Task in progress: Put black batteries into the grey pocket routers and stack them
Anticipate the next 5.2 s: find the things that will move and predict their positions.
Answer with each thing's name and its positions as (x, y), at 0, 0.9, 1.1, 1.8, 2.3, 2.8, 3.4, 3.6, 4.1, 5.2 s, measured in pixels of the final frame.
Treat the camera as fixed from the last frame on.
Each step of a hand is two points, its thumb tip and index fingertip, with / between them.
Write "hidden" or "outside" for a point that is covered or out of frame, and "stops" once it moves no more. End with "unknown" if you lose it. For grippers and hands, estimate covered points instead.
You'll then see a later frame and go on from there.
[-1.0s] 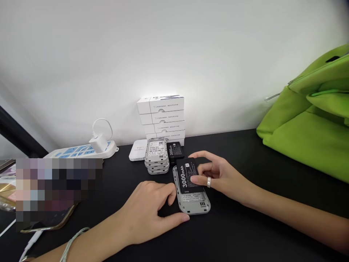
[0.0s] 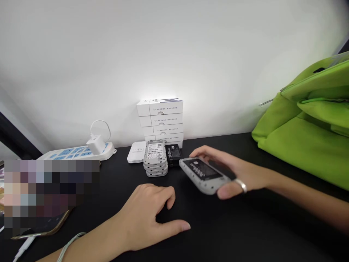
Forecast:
grey pocket router: (204, 175) hidden hidden (194, 152) stops
grey pocket router: (155, 153) (156, 152) (159, 153) (193, 194) (192, 193) (193, 194) (194, 196) (196, 198) (221, 148) (211, 149)
black 3000mAh battery: (202, 170) hidden hidden (194, 150) stops
black 3000mAh battery: (173, 151) (173, 151) (173, 151) (173, 151) (175, 154) (189, 179) (194, 192) (196, 192) (222, 146) (211, 148)
left hand: (189, 226)/(167, 211) (186, 219)/(167, 211) (186, 219)/(167, 212) (188, 220)/(167, 211) (187, 220)/(166, 210) (187, 219)/(166, 210) (189, 220)/(167, 211) (187, 222)/(166, 212) (183, 213)/(166, 210) (182, 211)/(166, 209)
right hand: (213, 197)/(192, 159) (162, 149)/(173, 144) (170, 152)/(175, 145) (195, 181)/(202, 174) (178, 165)/(176, 148) (196, 194)/(191, 163) (198, 233)/(180, 182) (203, 233)/(181, 174) (220, 158)/(216, 138) (161, 154)/(170, 147)

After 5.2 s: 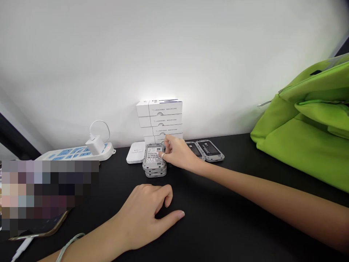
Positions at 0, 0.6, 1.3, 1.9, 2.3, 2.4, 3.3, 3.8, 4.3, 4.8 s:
grey pocket router: (154, 156) (190, 194) (189, 196) (189, 198) (205, 205) (220, 196) (236, 179) stops
grey pocket router: hidden (155, 159) (155, 159) (155, 159) (155, 159) (155, 159) (155, 159) (163, 165) (187, 198) (188, 199)
black 3000mAh battery: (173, 156) (173, 156) (175, 156) (189, 193) (205, 199) (219, 191) hidden hidden (233, 176) (233, 176)
left hand: (180, 212)/(165, 210) (185, 221)/(165, 211) (184, 222)/(165, 211) (184, 223)/(165, 211) (189, 231)/(166, 212) (189, 229)/(166, 212) (186, 222)/(166, 211) (183, 221)/(163, 215) (187, 231)/(162, 218) (185, 232)/(162, 217)
right hand: (160, 154)/(169, 147) (195, 191)/(208, 184) (176, 170)/(178, 149) (196, 234)/(180, 177) (216, 238)/(188, 173) (229, 228)/(201, 174) (170, 180)/(167, 160) (161, 187)/(160, 140) (190, 210)/(178, 157) (172, 168)/(170, 142)

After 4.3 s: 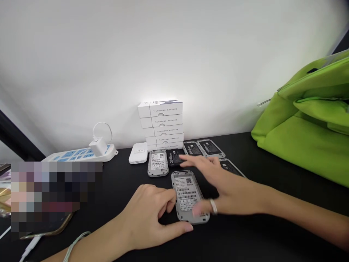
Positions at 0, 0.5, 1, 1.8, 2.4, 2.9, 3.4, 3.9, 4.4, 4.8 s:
grey pocket router: (189, 196) (190, 196) (191, 196) (192, 197) (209, 184) stops
grey pocket router: (158, 163) (158, 163) (158, 163) (158, 163) (158, 163) (158, 163) (155, 166) (155, 167) (182, 194) (183, 195)
black 3000mAh battery: (176, 156) (175, 156) (190, 185) (192, 193) (208, 180) (206, 180) stops
left hand: (190, 228)/(165, 215) (187, 228)/(165, 215) (188, 227)/(167, 214) (181, 208)/(166, 216) (181, 207)/(168, 216) (181, 208)/(166, 216) (182, 211)/(166, 216) (182, 215)/(164, 222) (187, 224)/(165, 208) (188, 232)/(175, 169)
right hand: (192, 207)/(179, 156) (174, 167)/(171, 141) (194, 208)/(185, 169) (194, 238)/(173, 185) (214, 211)/(191, 182) (172, 185)/(166, 167) (152, 186)/(156, 157) (159, 190)/(155, 156) (198, 229)/(176, 172) (179, 165)/(174, 152)

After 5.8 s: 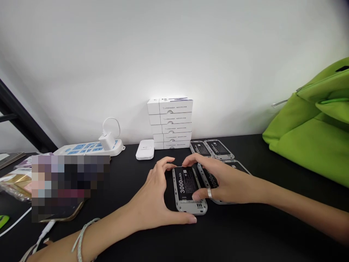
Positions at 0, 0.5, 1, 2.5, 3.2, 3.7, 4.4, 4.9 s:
grey pocket router: (200, 148) (200, 148) (200, 148) (200, 148) (200, 148) (200, 149) (200, 150) (195, 180)
grey pocket router: (213, 183) (213, 183) (213, 183) (216, 186) (182, 185) (168, 160) (166, 157) (166, 157)
grey pocket router: (190, 191) (191, 193) (219, 147) stops
black 3000mAh battery: (200, 148) (200, 148) (200, 148) (200, 148) (200, 148) (200, 148) (200, 148) (195, 176)
black 3000mAh battery: (212, 178) (212, 178) (212, 178) (215, 182) (183, 179) (186, 160) (182, 154) (182, 154)
black 3000mAh battery: (187, 183) (190, 188) (219, 144) stops
left hand: (194, 222)/(173, 161) (197, 230)/(179, 168) (194, 210)/(186, 180) (188, 205)/(177, 201) (189, 210)/(173, 160) (168, 173)/(163, 151) (168, 174)/(168, 155) (200, 227)/(184, 164)
right hand: (194, 200)/(184, 169) (204, 228)/(177, 167) (221, 160)/(212, 132) (228, 221)/(205, 172) (179, 187)/(187, 166) (184, 170)/(180, 155) (201, 165)/(194, 139) (199, 211)/(191, 171)

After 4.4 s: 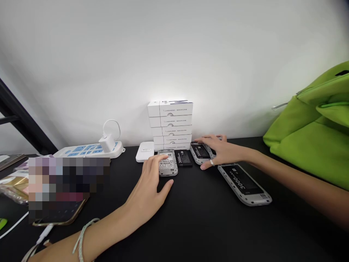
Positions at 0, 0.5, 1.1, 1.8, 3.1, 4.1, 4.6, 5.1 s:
grey pocket router: (201, 153) (195, 185) (191, 205) (168, 167) (167, 159) hidden hidden hidden
grey pocket router: (218, 149) (218, 149) (218, 149) (218, 149) (200, 202) (172, 170) (167, 157) (166, 157)
black 3000mAh battery: (200, 151) (195, 181) (189, 200) (184, 156) (182, 155) hidden hidden hidden
black 3000mAh battery: (218, 148) (218, 148) (218, 148) (218, 148) (199, 198) (188, 151) (184, 155) (183, 154)
left hand: (168, 178)/(168, 158) (200, 233)/(184, 168) (196, 244)/(183, 171) (173, 180)/(161, 150) (208, 259)/(188, 174) (180, 190)/(159, 151) (166, 167)/(161, 146) (171, 177)/(170, 151)
right hand: (201, 169)/(194, 141) (199, 216)/(191, 175) (188, 222)/(187, 189) (183, 161)/(184, 153) (204, 243)/(191, 189) (185, 153)/(192, 142) (182, 164)/(179, 149) (216, 163)/(208, 146)

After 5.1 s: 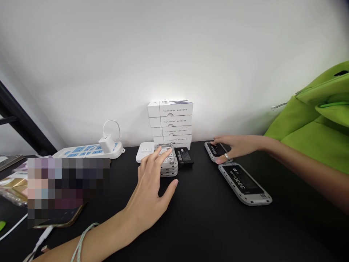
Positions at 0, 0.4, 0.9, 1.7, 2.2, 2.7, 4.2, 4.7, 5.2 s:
grey pocket router: (218, 151) (210, 148) (197, 208) (173, 173) (167, 157) (166, 153) hidden hidden hidden
grey pocket router: (245, 183) (245, 183) (245, 183) (245, 183) (245, 183) (245, 183) (167, 163) (165, 149) (164, 149)
black 3000mAh battery: (218, 150) (210, 146) (197, 204) (186, 151) (184, 152) (182, 152) hidden hidden hidden
black 3000mAh battery: (243, 179) (243, 179) (243, 179) (243, 179) (243, 179) (243, 179) (192, 149) (184, 151) (184, 151)
left hand: (172, 178)/(171, 151) (176, 185)/(179, 161) (211, 261)/(190, 183) (181, 191)/(162, 158) (167, 169)/(162, 147) (176, 186)/(182, 161) (173, 177)/(155, 146) (164, 160)/(155, 142) (177, 192)/(167, 202)
right hand: (216, 163)/(209, 146) (208, 162)/(203, 141) (198, 248)/(196, 202) (186, 159)/(191, 138) (184, 160)/(177, 152) unknown

